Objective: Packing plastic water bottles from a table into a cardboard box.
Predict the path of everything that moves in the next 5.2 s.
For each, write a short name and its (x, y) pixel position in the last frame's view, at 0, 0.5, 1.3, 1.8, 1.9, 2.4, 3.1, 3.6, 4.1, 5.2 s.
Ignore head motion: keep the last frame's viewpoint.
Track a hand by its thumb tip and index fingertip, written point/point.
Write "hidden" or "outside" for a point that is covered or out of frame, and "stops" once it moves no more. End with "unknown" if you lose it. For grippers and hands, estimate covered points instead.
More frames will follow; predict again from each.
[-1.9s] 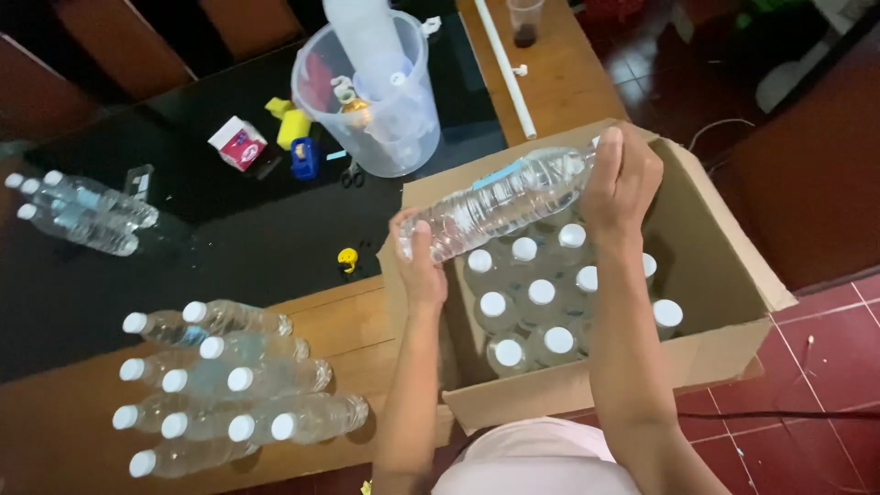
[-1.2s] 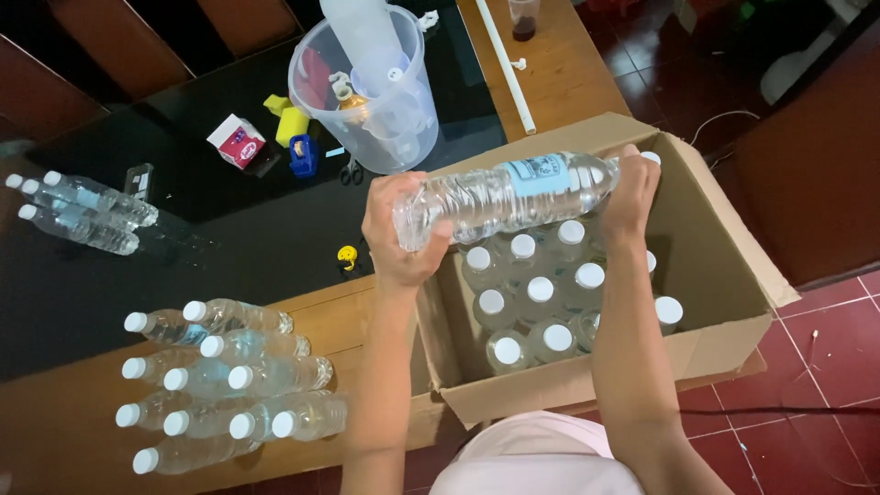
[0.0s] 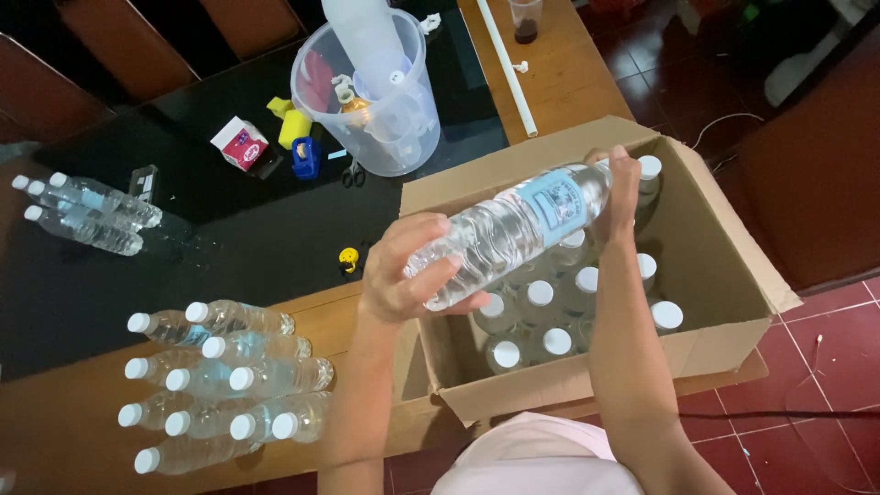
clear water bottle with blue label: (512, 228) (498, 215) (492, 228) (498, 231) (487, 226) (478, 215) (492, 232) (493, 218) (479, 218) (505, 230)
left hand: (489, 295)/(459, 267) (407, 212)/(410, 208) (466, 278)/(427, 246) (451, 286)/(403, 243) (415, 269)/(391, 225) (387, 214)/(394, 201) (444, 297)/(411, 251) (398, 212)/(413, 211) (411, 255)/(380, 217) (408, 237)/(426, 234)
right hand: (618, 153)/(588, 182) (602, 169)/(595, 199) (579, 176)/(565, 200) (613, 160)/(614, 193) (606, 167)/(592, 203) (574, 187)/(580, 205) (610, 156)/(593, 190) (603, 191)/(592, 201) (593, 165)/(574, 189) (600, 188)/(602, 209)

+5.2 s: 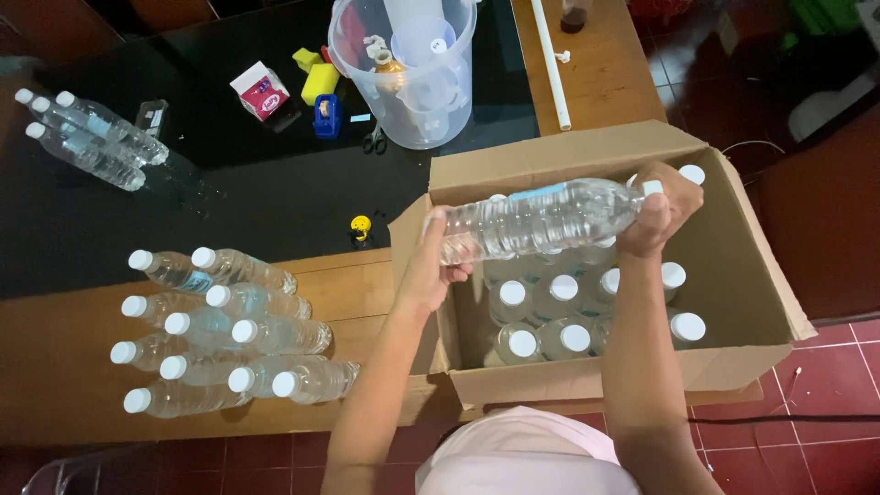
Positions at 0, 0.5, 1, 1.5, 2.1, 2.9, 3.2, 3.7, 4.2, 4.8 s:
clear water bottle with blue label: (542, 220) (573, 182) (603, 174) (623, 163) (559, 179) (553, 183) (555, 179) (556, 181) (552, 178) (556, 172)
left hand: (440, 212)/(456, 212) (495, 241)/(464, 217) (579, 273)/(518, 253) (554, 153)/(559, 132) (544, 164)/(548, 154) (515, 167)/(542, 156) (549, 166)/(537, 138) (523, 156)/(531, 137) (539, 156)/(532, 133) (532, 146)/(531, 121)
right hand: (649, 191)/(644, 213) (691, 141)/(650, 117) (643, 156)/(657, 120) (627, 143)/(639, 121) (550, 169)/(573, 115) (590, 143)/(572, 129) (541, 178)/(568, 131) (599, 136)/(567, 125) (561, 156)/(571, 129) (583, 130)/(569, 122)

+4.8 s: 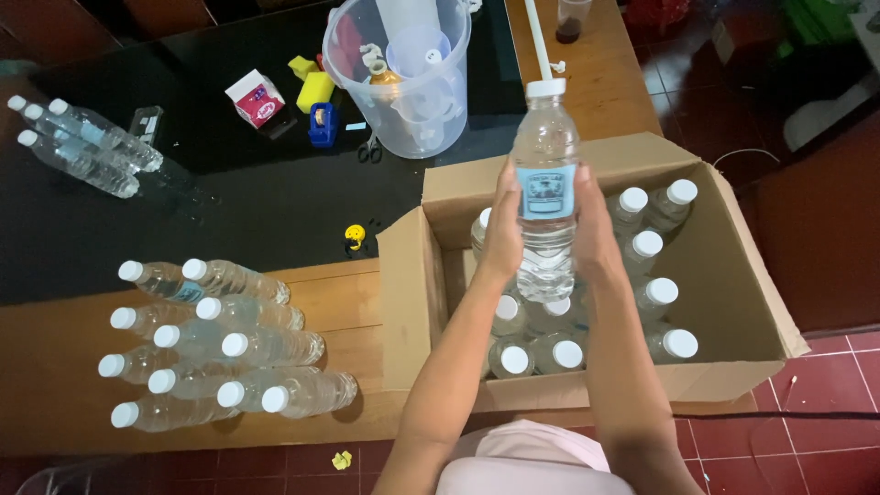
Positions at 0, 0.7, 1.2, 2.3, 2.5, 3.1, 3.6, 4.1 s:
left hand: (522, 169)/(521, 142) (518, 173)/(518, 147) (539, 178)/(516, 146) (529, 177)/(513, 136) (513, 178)/(511, 138) (523, 171)/(508, 132) (545, 183)/(514, 141) (510, 178)/(507, 140)
right hand: (570, 159)/(558, 145) (561, 156)/(566, 143) (532, 177)/(562, 145) (562, 158)/(567, 143) (578, 160)/(564, 144) (545, 169)/(558, 142) (565, 157)/(561, 141) (546, 164)/(555, 135)

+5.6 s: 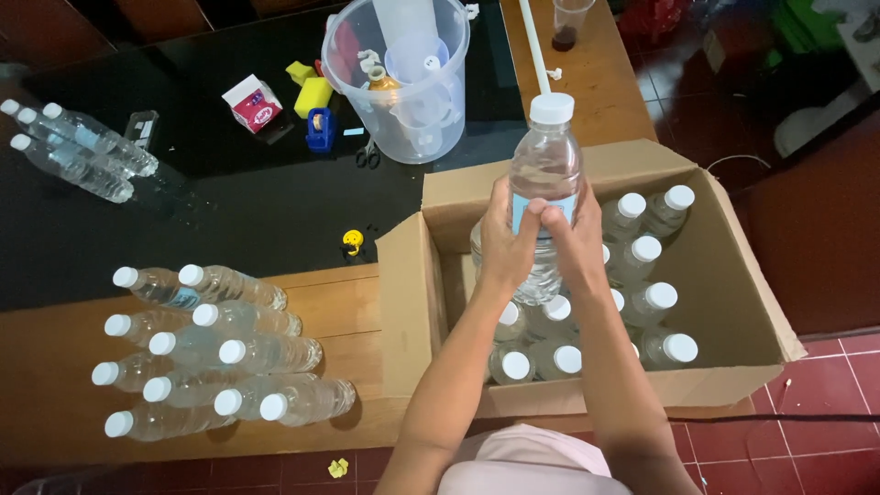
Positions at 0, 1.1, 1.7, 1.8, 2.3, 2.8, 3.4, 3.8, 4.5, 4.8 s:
left hand: (543, 197)/(530, 168) (534, 190)/(534, 168) (526, 190)/(536, 165) (549, 188)/(542, 157) (518, 189)/(524, 162) (534, 185)/(527, 157) (522, 181)/(521, 159) (524, 184)/(517, 152) (550, 190)/(524, 146) (522, 186)/(517, 150)
right hand: (530, 209)/(547, 162) (558, 186)/(552, 152) (587, 173)/(572, 160) (584, 177)/(573, 161) (576, 165)/(569, 154) (539, 187)/(565, 158) (525, 192)/(555, 156) (577, 165)/(567, 141) (543, 179)/(570, 137) (555, 166)/(570, 134)

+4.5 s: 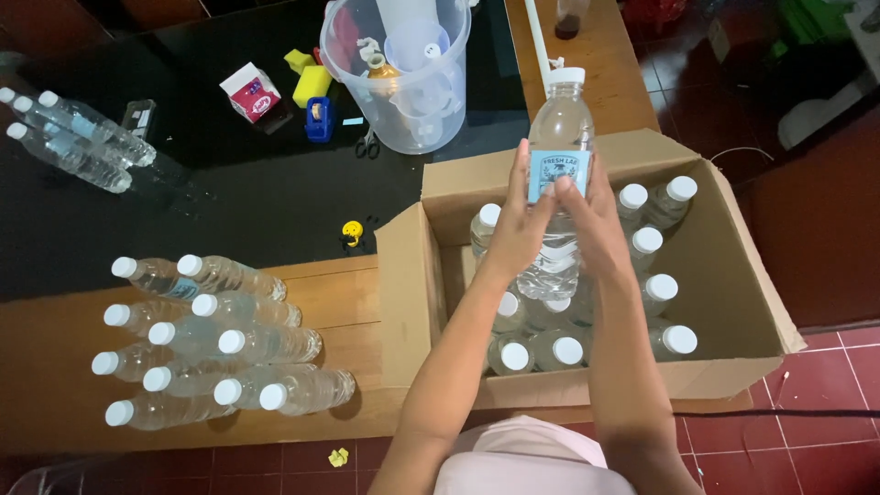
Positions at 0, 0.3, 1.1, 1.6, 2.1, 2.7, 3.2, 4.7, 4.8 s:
clear water bottle with blue label: (557, 188) (551, 188) (548, 193) (544, 196) (544, 197) (549, 194) (629, 194) (669, 234) (667, 237)
left hand: (552, 181)/(526, 136) (523, 177)/(518, 141) (520, 177)/(529, 151) (541, 183)/(526, 154) (499, 185)/(528, 162) (530, 180)/(532, 147) (650, 211)/(608, 145) (653, 238)/(695, 205) (651, 235)/(683, 216)
right hand: (544, 169)/(573, 126) (557, 156)/(572, 123) (563, 169)/(557, 141) (532, 191)/(553, 143) (575, 175)/(553, 159) (567, 173)/(571, 134) (684, 180)/(676, 141) (684, 234)/(699, 225) (686, 234)/(695, 228)

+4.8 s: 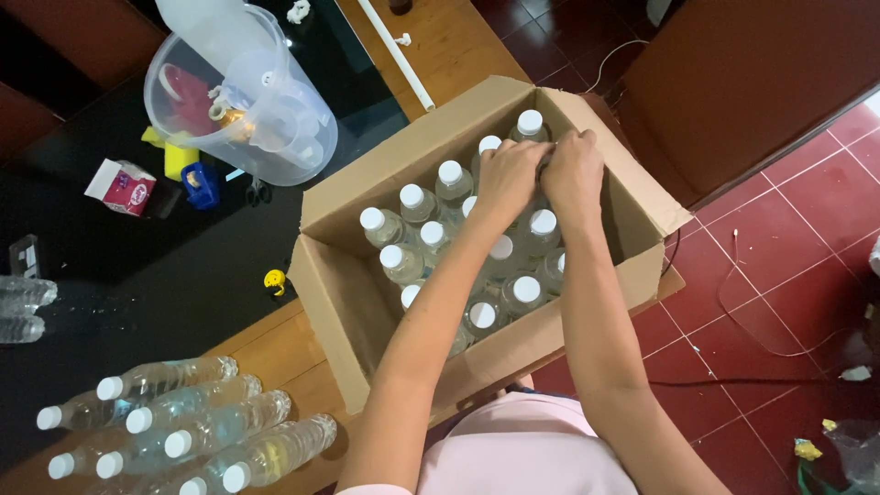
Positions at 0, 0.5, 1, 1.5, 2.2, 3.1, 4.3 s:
clear water bottle with yellow label: (285, 451) (285, 451) (285, 451) (285, 451) (283, 453) (255, 399) (407, 225)
left hand: (534, 175)/(552, 147) (533, 184)/(548, 157) (405, 214)/(388, 161) (267, 357)/(243, 323) outside/(231, 492) (301, 404)/(195, 415) (404, 286)/(381, 207)
right hand: (560, 163)/(566, 154) (558, 152)/(564, 143) (411, 181)/(391, 156) (259, 324)/(247, 313) (236, 490)/(224, 464) (163, 439)/(188, 397) (443, 134)/(489, 158)

